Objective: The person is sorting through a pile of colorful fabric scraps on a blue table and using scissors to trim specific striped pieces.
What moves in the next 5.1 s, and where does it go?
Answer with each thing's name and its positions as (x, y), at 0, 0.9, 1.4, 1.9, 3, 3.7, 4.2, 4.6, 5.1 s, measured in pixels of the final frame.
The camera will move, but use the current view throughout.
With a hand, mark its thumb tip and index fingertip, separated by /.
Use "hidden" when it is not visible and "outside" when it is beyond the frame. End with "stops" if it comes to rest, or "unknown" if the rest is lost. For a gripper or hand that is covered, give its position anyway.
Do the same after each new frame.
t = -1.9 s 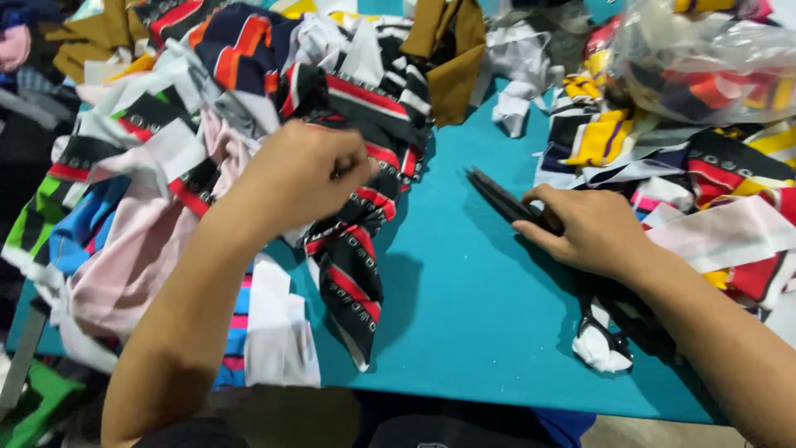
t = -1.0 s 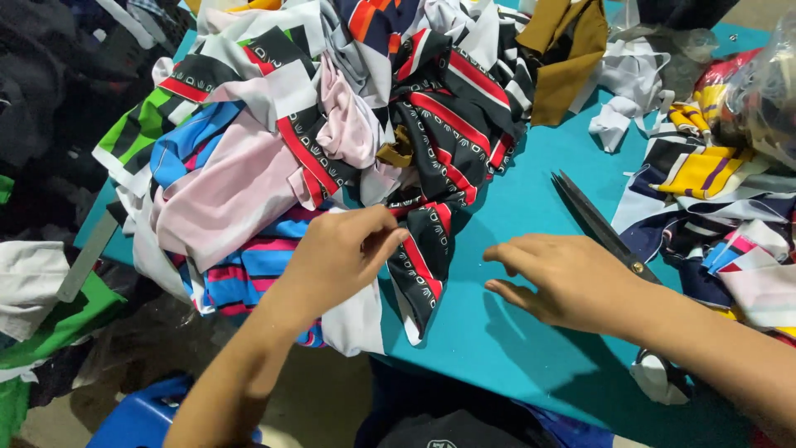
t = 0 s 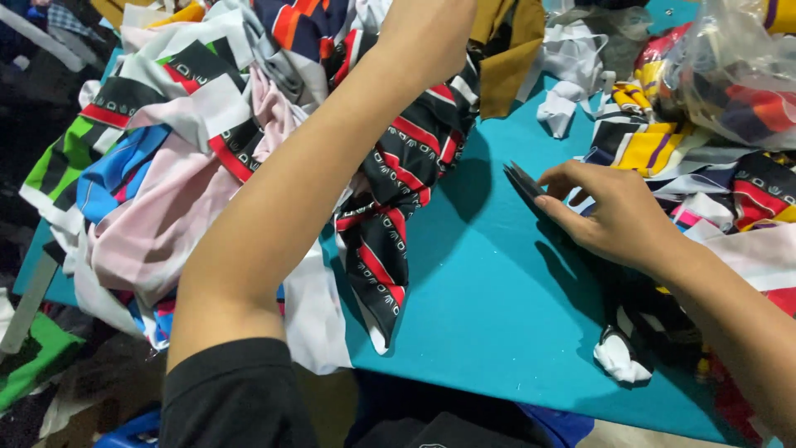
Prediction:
black and white striped fabric: (465, 77) (488, 99) (486, 148) (485, 165) (679, 213) (631, 223) (607, 224) (604, 249) (577, 252)
black fabric with red stripes: (400, 168) (400, 168) (379, 171) (389, 181) (399, 148) (407, 130) (358, 135) (415, 127) (415, 127)
left hand: (444, 35)/(455, 34) (510, 75)/(513, 52) (424, 101)/(417, 43) (461, 108)/(447, 116) (491, 214)/(495, 189) (497, 220)/(479, 208) (448, 143)/(463, 127) (562, 251)/(604, 156) (515, 216)/(540, 183)
right hand: (541, 207)/(539, 189) (474, 108)/(475, 94) (542, 188)/(556, 171) (524, 229)/(523, 201) outside/(774, 203) (738, 196)/(733, 191) (693, 233)/(711, 171) (648, 251)/(602, 261) (687, 160)/(672, 165)

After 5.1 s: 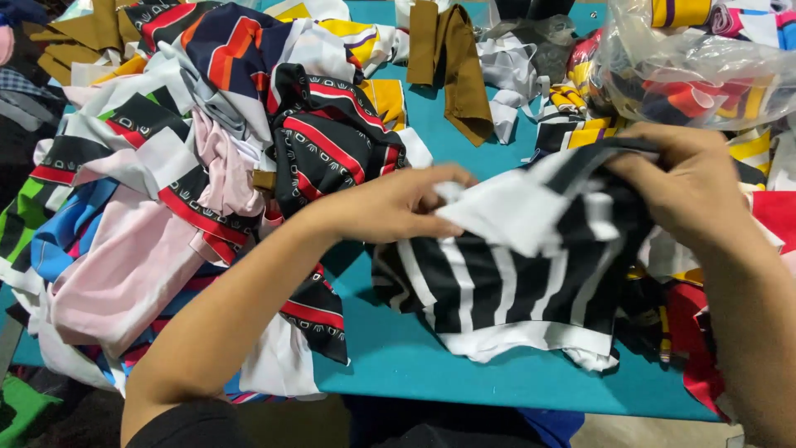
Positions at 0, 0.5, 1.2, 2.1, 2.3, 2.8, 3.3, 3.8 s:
black and white striped fabric: (522, 255) (500, 247) (470, 235) (540, 175) (520, 184) (451, 156) (462, 194) (401, 219)
left hand: (455, 229)/(478, 194) (420, 135)/(432, 144) (441, 150)/(450, 110) (384, 163)/(337, 58) (274, 63)/(315, 47) (236, 38)/(253, 26) (175, 216)/(242, 166) (460, 293)/(522, 191)
right hand: (609, 157)/(598, 163) (583, 178)/(581, 186) (472, 296)/(494, 253) (740, 148)/(732, 142) (761, 175)/(746, 156) (681, 230)/(681, 165) (733, 198)/(727, 221) (513, 298)/(480, 270)

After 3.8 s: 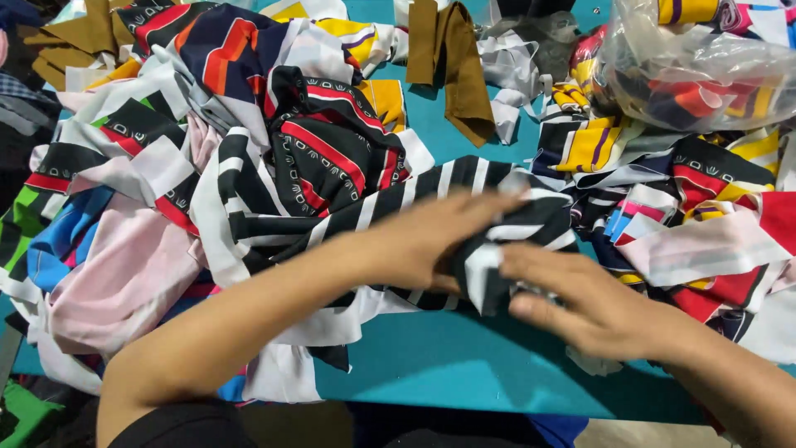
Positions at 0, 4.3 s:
black and white striped fabric: (398, 224) (513, 243)
left hand: (459, 298)/(522, 195) (387, 147)/(408, 127)
right hand: (514, 305)/(480, 275) (678, 254)/(689, 180)

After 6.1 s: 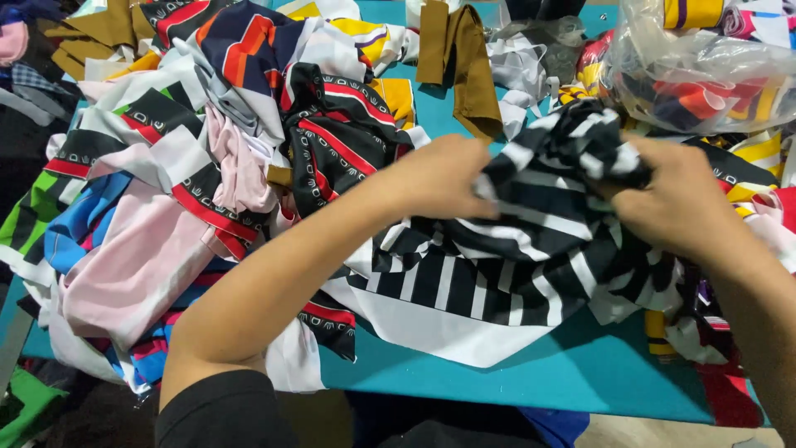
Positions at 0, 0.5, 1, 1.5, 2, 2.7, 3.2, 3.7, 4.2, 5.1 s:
black and white striped fabric: (529, 236) (516, 237) (566, 189) (533, 202) (512, 210) (519, 187) (533, 166) (523, 195) (508, 172) (496, 171)
left hand: (498, 204)/(484, 194) (573, 142)/(538, 151) (527, 121)/(531, 128) (521, 160)/(518, 156) (497, 141)/(487, 144) (495, 86)/(501, 104) (429, 82)/(424, 74) (456, 188)/(467, 159) (508, 248)/(500, 240) (438, 180)/(437, 182)
right hand: (604, 188)/(603, 185) (526, 194)/(511, 157) (612, 140)/(605, 96) (577, 193)/(561, 164) (561, 188)/(563, 184) (613, 167)/(636, 136) (658, 133)/(663, 51) (609, 119)/(601, 81) (560, 60)/(539, 7) (562, 128)/(555, 111)

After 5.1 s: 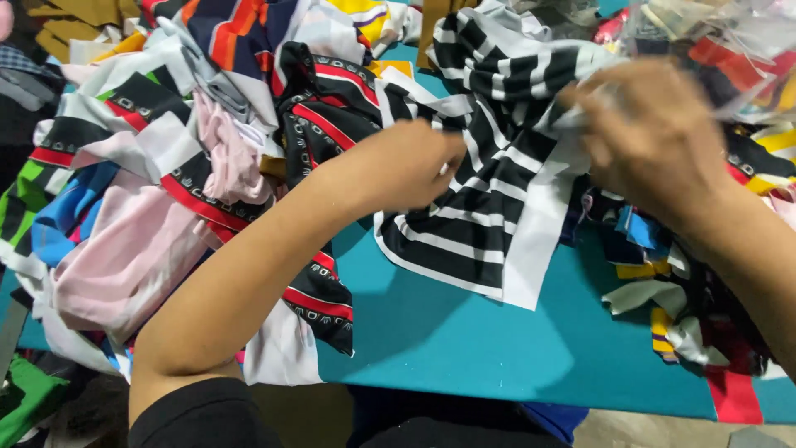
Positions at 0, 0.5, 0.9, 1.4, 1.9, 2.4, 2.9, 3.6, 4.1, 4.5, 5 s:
large black scissors: (685, 224) (685, 224) (685, 224) (696, 241) (752, 225) (541, 129) (559, 137) (515, 177) (511, 185) (503, 183) (521, 170)
black and white striped fabric: (504, 162) (512, 129) (519, 140) (511, 134) (507, 133) (487, 120) (485, 122) (511, 105) stops
left hand: (442, 172)/(441, 173) (449, 121)/(468, 97) (477, 235)/(479, 201) (572, 210)/(586, 175) (585, 211)/(576, 170) (576, 190)/(584, 172) (558, 202)/(550, 201) (505, 159)/(505, 169) (485, 159)/(500, 173) (471, 151)/(486, 162) (500, 130)/(504, 136)
right hand: (576, 115)/(569, 96) (516, 240)/(517, 201) (559, 271)/(542, 248) (665, 255)/(701, 215) (741, 260)/(752, 197) (551, 146)/(526, 130) (563, 152)/(543, 143) (540, 211)/(532, 171) (618, 247)/(623, 197) (524, 251)/(534, 202) (537, 268)/(542, 176)

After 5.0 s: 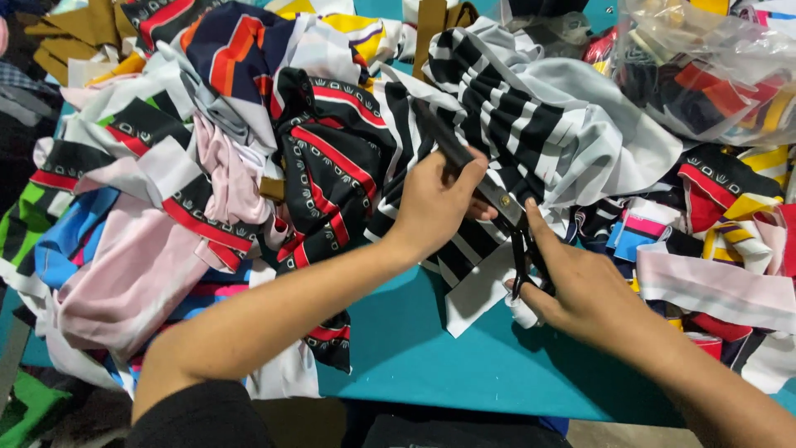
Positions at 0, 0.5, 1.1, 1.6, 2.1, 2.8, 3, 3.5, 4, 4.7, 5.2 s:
large black scissors: (504, 202) (561, 159) (516, 144) (606, 108) (559, 125) (603, 142) (546, 133) (557, 119) (596, 127) (578, 128) (565, 109)
black and white striped fabric: (504, 137) (504, 137) (490, 151) (475, 119) (474, 125) (484, 129) (480, 121) (487, 131) (489, 128) (487, 128) (481, 122)
left hand: (484, 162)/(488, 166) (515, 123)/(499, 133) (419, 73)/(426, 69) (350, 30)/(351, 18) unknown
right hand: (521, 291)/(527, 202) (551, 244)/(562, 184) (537, 218)/(552, 160) (564, 182)/(609, 142) (554, 198)/(585, 151) (560, 190)/(607, 161) (521, 211)/(560, 166) (552, 194)/(584, 151) (538, 194)/(577, 154) (530, 200)/(565, 155) (528, 181)/(570, 144)

